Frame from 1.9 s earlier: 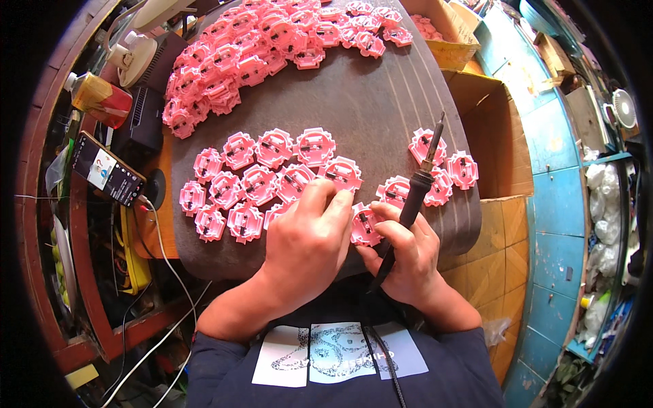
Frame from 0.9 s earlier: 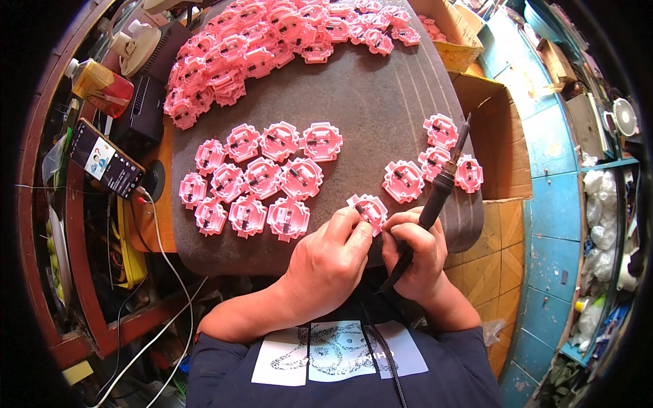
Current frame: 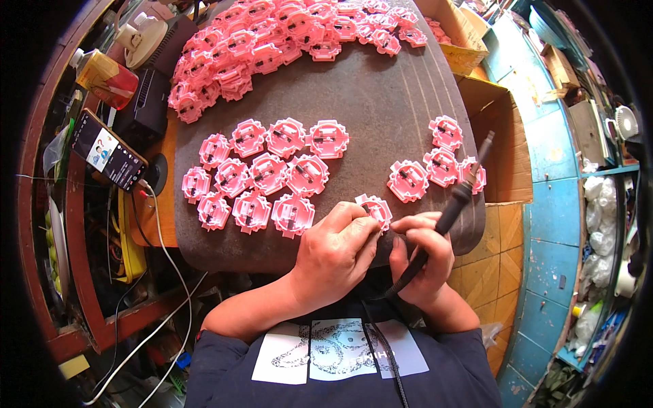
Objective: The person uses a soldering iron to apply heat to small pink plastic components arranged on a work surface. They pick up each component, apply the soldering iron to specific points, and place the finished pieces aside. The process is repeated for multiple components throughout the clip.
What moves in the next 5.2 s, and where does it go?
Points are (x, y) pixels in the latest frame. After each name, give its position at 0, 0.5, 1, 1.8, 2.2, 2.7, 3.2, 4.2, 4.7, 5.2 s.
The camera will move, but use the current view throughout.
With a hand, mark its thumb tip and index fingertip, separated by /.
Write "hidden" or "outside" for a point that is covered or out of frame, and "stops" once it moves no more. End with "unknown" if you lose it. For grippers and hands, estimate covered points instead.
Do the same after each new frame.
black soldering iron: (456, 202) (441, 214) (436, 211) (447, 259) (426, 272) (424, 271) (424, 271) (421, 274) (422, 273) (431, 269)
right hand: (392, 240)/(404, 233) (381, 243)/(391, 241) (376, 241)/(387, 237) (440, 307)/(460, 278) (426, 304)/(442, 286) (426, 300)/(439, 286) (425, 300)/(439, 286) (425, 295)/(431, 289) (424, 295)/(433, 287) (429, 296)/(445, 284)

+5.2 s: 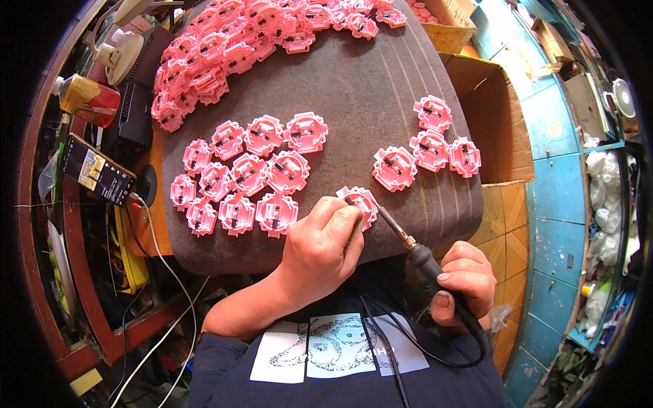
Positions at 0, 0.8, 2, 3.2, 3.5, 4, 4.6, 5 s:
black soldering iron: (424, 261) (423, 262) (432, 189) (388, 184) (399, 187) (394, 194) (397, 186) (406, 222)
pink plastic component: (357, 206) (357, 206) (357, 207) (377, 182) stops
pink plastic component: (276, 213) (276, 213) (276, 213) (336, 227) (341, 221) (346, 210) (342, 207) (340, 206)
left hand: (359, 224)/(360, 213) (359, 223)/(359, 213) (358, 224)/(361, 214) (343, 249)/(336, 239) (344, 245)/(337, 231) (342, 241)/(341, 223) (344, 234)/(352, 218) (346, 231)/(347, 216)
right hand: (425, 290)/(441, 277) (425, 289)/(439, 278) (391, 239)/(405, 218) (366, 234)/(358, 218) (370, 231)/(363, 218) (365, 240)/(358, 227) (359, 232)/(361, 217) (358, 251)/(357, 247)

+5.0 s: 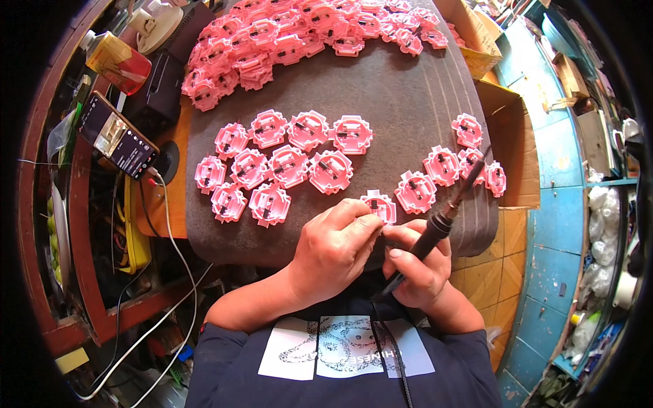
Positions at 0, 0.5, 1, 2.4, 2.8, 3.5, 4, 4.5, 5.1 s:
black soldering iron: (435, 232) (427, 216) (470, 245) (423, 277) (420, 276) (420, 277) (430, 275) (431, 276) (442, 258)
right hand: (384, 255)/(390, 249) (380, 246)/(392, 235) (440, 325)/(468, 264) (426, 303)/(429, 286) (424, 304)/(425, 289) (425, 300)/(424, 289) (430, 305)/(434, 287) (433, 306)/(439, 287) unknown

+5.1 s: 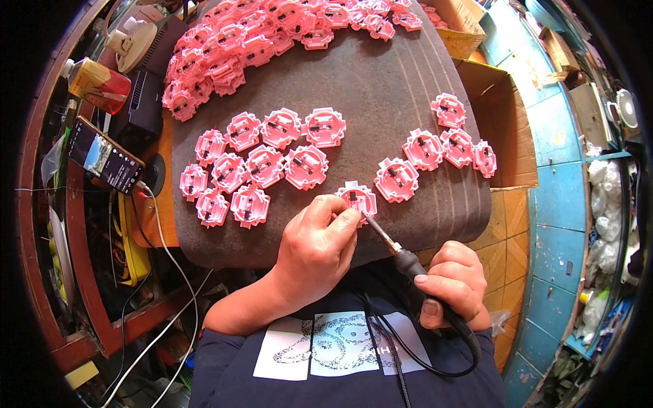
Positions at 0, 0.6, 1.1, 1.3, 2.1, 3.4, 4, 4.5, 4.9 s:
black soldering iron: (428, 247) (437, 227) (446, 205) (440, 205) (411, 177) (414, 170) (395, 166) (401, 201) (399, 194)
pink plastic component: (356, 202) (358, 203) (356, 202) (357, 202) (356, 202) (400, 169) stops
pink plastic component: (305, 166) (305, 166) (305, 166) (305, 166) (305, 166) (340, 194) stops
left hand: (353, 227)/(357, 217) (353, 225)/(358, 216) (353, 228)/(358, 216) (354, 228)/(357, 216) (354, 226)/(360, 212) (334, 225)/(343, 208) (347, 226)/(351, 208) (344, 220)/(347, 208) (342, 219)/(345, 209)

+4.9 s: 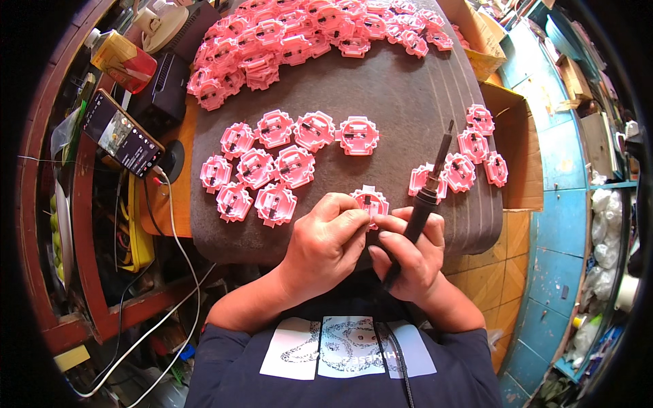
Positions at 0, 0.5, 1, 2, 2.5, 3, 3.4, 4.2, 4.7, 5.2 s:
black soldering iron: (423, 207) (431, 264) (413, 274) (414, 275) (440, 225) (419, 181) (403, 173) stops
right hand: (372, 252)/(383, 233) (426, 295)/(438, 280) (420, 296)/(423, 290) (421, 298)/(428, 286) (418, 269)/(437, 250) (381, 237)/(390, 208) (373, 235)/(378, 200) (372, 230)/(377, 197) stops

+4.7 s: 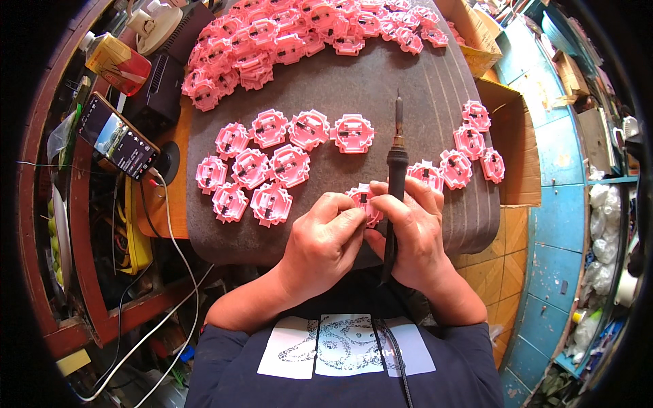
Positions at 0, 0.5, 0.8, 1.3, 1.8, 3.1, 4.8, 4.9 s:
black soldering iron: (397, 168) (396, 169) (422, 160) (451, 166) (421, 176) (416, 192) (415, 269) (415, 269)
pink plastic component: (364, 204) (364, 206) (384, 192) (418, 169) stops
pink plastic component: (352, 134) (352, 134) (354, 132) (357, 184) (365, 198) stops
right hand: (367, 228)/(372, 196) (364, 228)/(372, 199) (383, 211)/(395, 184) (397, 215)/(419, 188) (384, 228)/(386, 206) (374, 237)/(381, 223) (422, 296)/(424, 285) (421, 296)/(424, 284)

